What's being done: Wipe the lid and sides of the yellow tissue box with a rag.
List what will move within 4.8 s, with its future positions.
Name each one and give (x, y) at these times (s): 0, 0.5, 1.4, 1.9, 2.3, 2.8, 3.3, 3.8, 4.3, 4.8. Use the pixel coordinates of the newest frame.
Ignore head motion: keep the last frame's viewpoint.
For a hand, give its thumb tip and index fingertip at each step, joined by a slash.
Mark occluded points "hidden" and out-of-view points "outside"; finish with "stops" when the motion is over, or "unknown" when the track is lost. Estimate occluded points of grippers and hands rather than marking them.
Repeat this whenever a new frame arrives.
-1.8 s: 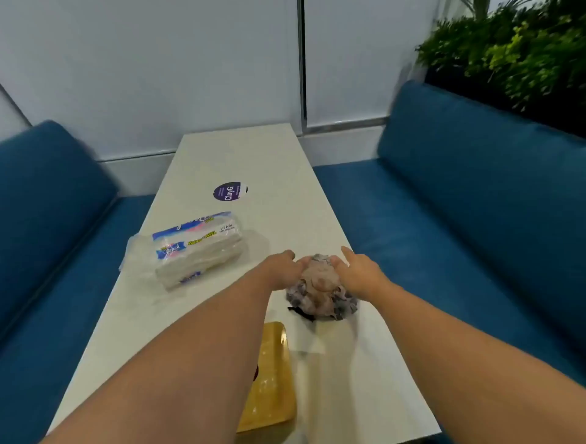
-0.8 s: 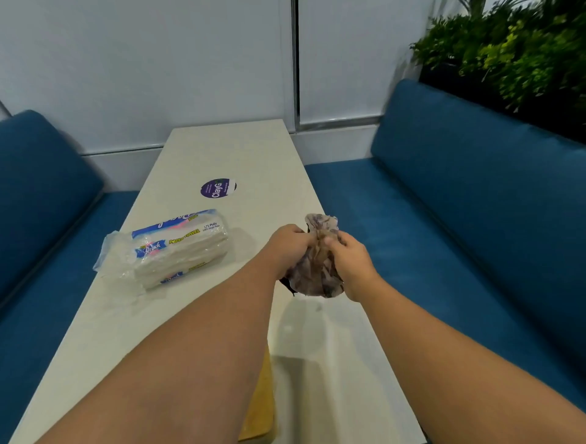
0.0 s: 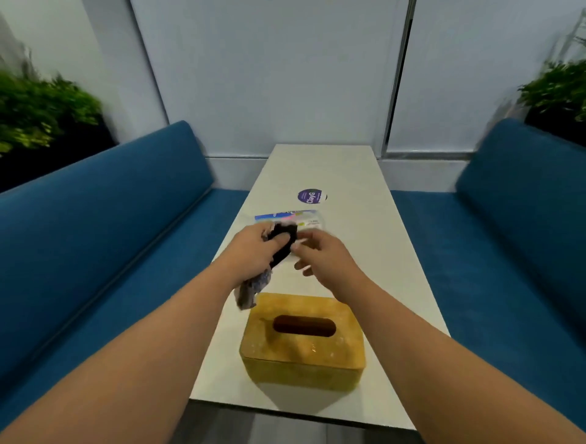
grey and black patterned rag: (266, 263) (233, 302) (272, 295) (254, 293) (244, 286) (273, 302) (254, 302) (261, 307) (252, 322) (255, 319)
left hand: (288, 234)/(288, 233) (252, 286)/(255, 284) (275, 291)/(290, 284) (252, 289)/(269, 281) (240, 281)/(258, 275) (277, 300)/(293, 293) (255, 297)/(275, 290) (263, 304)/(281, 296) (249, 314)/(274, 309) (255, 311)/(278, 304)
right hand: (290, 246)/(293, 237) (292, 374)/(297, 290) stops

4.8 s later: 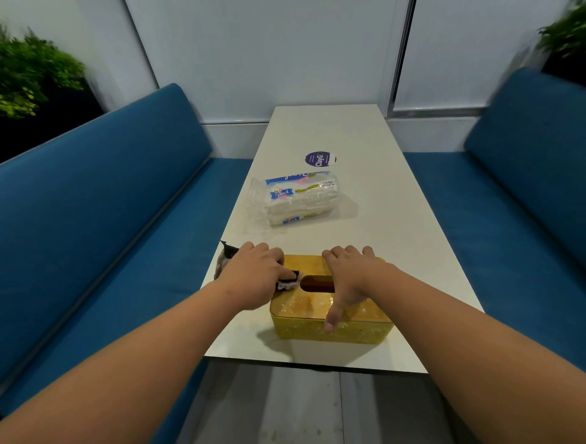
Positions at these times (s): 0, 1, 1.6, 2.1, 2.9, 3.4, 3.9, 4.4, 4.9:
grey and black patterned rag: (282, 280) (270, 302) (280, 312) (300, 316) (307, 309) (287, 292) (299, 310) (304, 265) (271, 267)
left hand: (282, 272)/(303, 264) (263, 292)/(288, 285) (276, 301)/(296, 295) (297, 310)/(315, 302) (303, 299)/(321, 295) (287, 286)/(303, 276) (293, 301)/(314, 294) (307, 261)/(321, 251) (263, 262)/(286, 254)

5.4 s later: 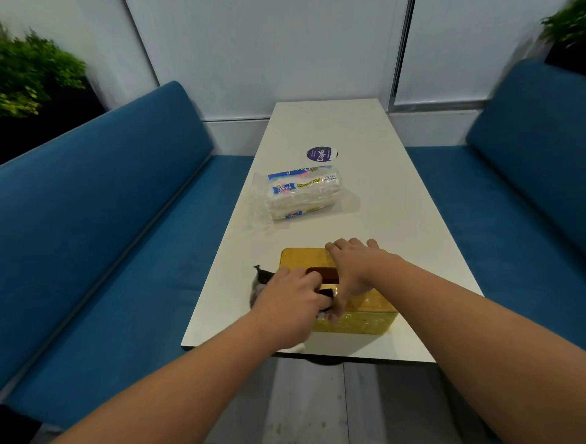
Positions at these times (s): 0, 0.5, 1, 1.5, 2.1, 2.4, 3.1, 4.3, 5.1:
grey and black patterned rag: (264, 287) (309, 302) (305, 225) (375, 212) (382, 248) (349, 236) (344, 260) (338, 267) (355, 268)
left hand: (318, 304)/(333, 297) (302, 299)/(324, 292) (300, 171)/(306, 183) (345, 226)/(331, 212) (320, 313)/(313, 248) stops
right hand: (329, 320)/(324, 245) (328, 320)/(325, 245) (303, 181)/(300, 178) (365, 204)/(370, 197) (365, 242)/(359, 224) (341, 235)/(339, 228) (341, 258)/(326, 258) (339, 260)/(323, 263) (353, 264)/(342, 267)

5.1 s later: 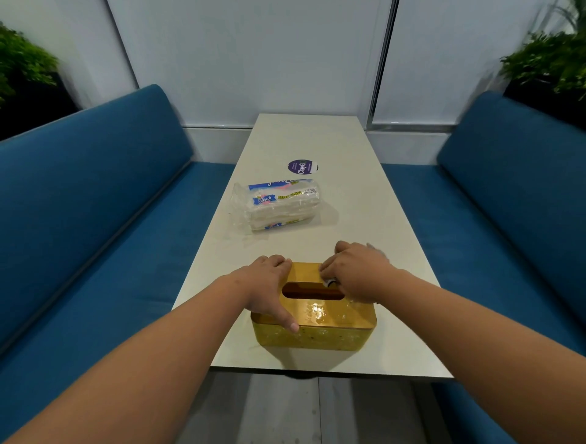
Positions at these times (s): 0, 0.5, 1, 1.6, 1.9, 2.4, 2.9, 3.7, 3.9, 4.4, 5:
grey and black patterned rag: (332, 282) (349, 267) (351, 328) (334, 350) (340, 385) (347, 385) (336, 394) (361, 390) (363, 389) (377, 391) (380, 402)
left hand: (298, 328)/(295, 260) (298, 329)/(295, 260) (297, 327)/(294, 259) (297, 326)/(294, 258) (297, 326)/(293, 258) (298, 326)/(295, 258) (296, 324)/(294, 258) (297, 328)/(294, 259) (297, 328)/(294, 260) (312, 328)/(308, 253) (320, 335)/(319, 262)
right hand: (330, 278)/(320, 280) (328, 273)/(320, 278) (319, 336)/(309, 299) (311, 329)/(306, 308) (307, 314)/(307, 304) (315, 324)/(318, 316) (299, 336)/(294, 317) (327, 328)/(321, 313) (332, 328)/(329, 314) (342, 316)/(337, 299) (347, 346)/(349, 333)

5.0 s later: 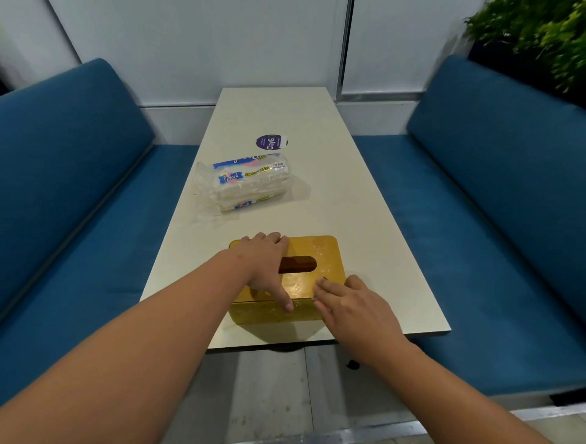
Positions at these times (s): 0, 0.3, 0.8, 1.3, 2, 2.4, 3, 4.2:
grey and black patterned rag: (353, 363) (354, 361) (369, 330) (344, 273) (375, 295) (375, 294) (381, 296) (360, 286)
right hand: (320, 315)/(322, 302) (326, 316)/(326, 302) (344, 273)/(336, 264) (340, 279)/(337, 275) (333, 270)/(328, 271) (333, 273)/(329, 270) (340, 275)/(335, 273) (350, 259)/(332, 245)

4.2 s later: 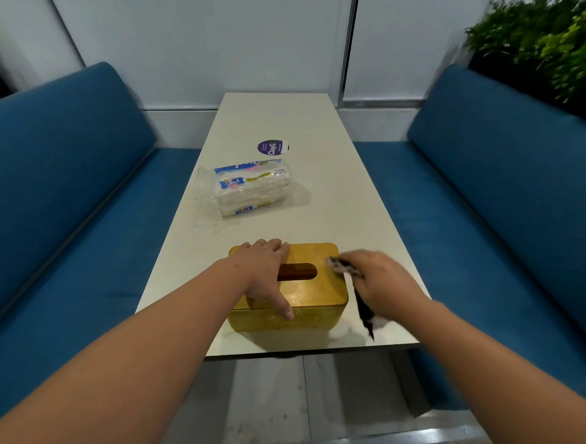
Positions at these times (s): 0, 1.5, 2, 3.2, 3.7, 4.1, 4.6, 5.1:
grey and black patterned rag: (361, 295) (330, 256) (326, 253) (337, 299) (338, 329) (338, 327) (301, 253) (197, 284)
left hand: (293, 315)/(291, 241) (294, 316)/(294, 242) (294, 317)/(294, 243) (294, 315)/(294, 242) (294, 314)/(294, 240) (294, 317)/(293, 242) (306, 195)/(310, 211) (185, 251)/(192, 249)
right hand: (351, 268)/(333, 253) (323, 253)/(308, 241) (319, 250)/(305, 242) (338, 305)/(326, 270) (304, 319)/(297, 284) (307, 317)/(297, 288) (308, 198)/(290, 198) (267, 314)/(266, 275)

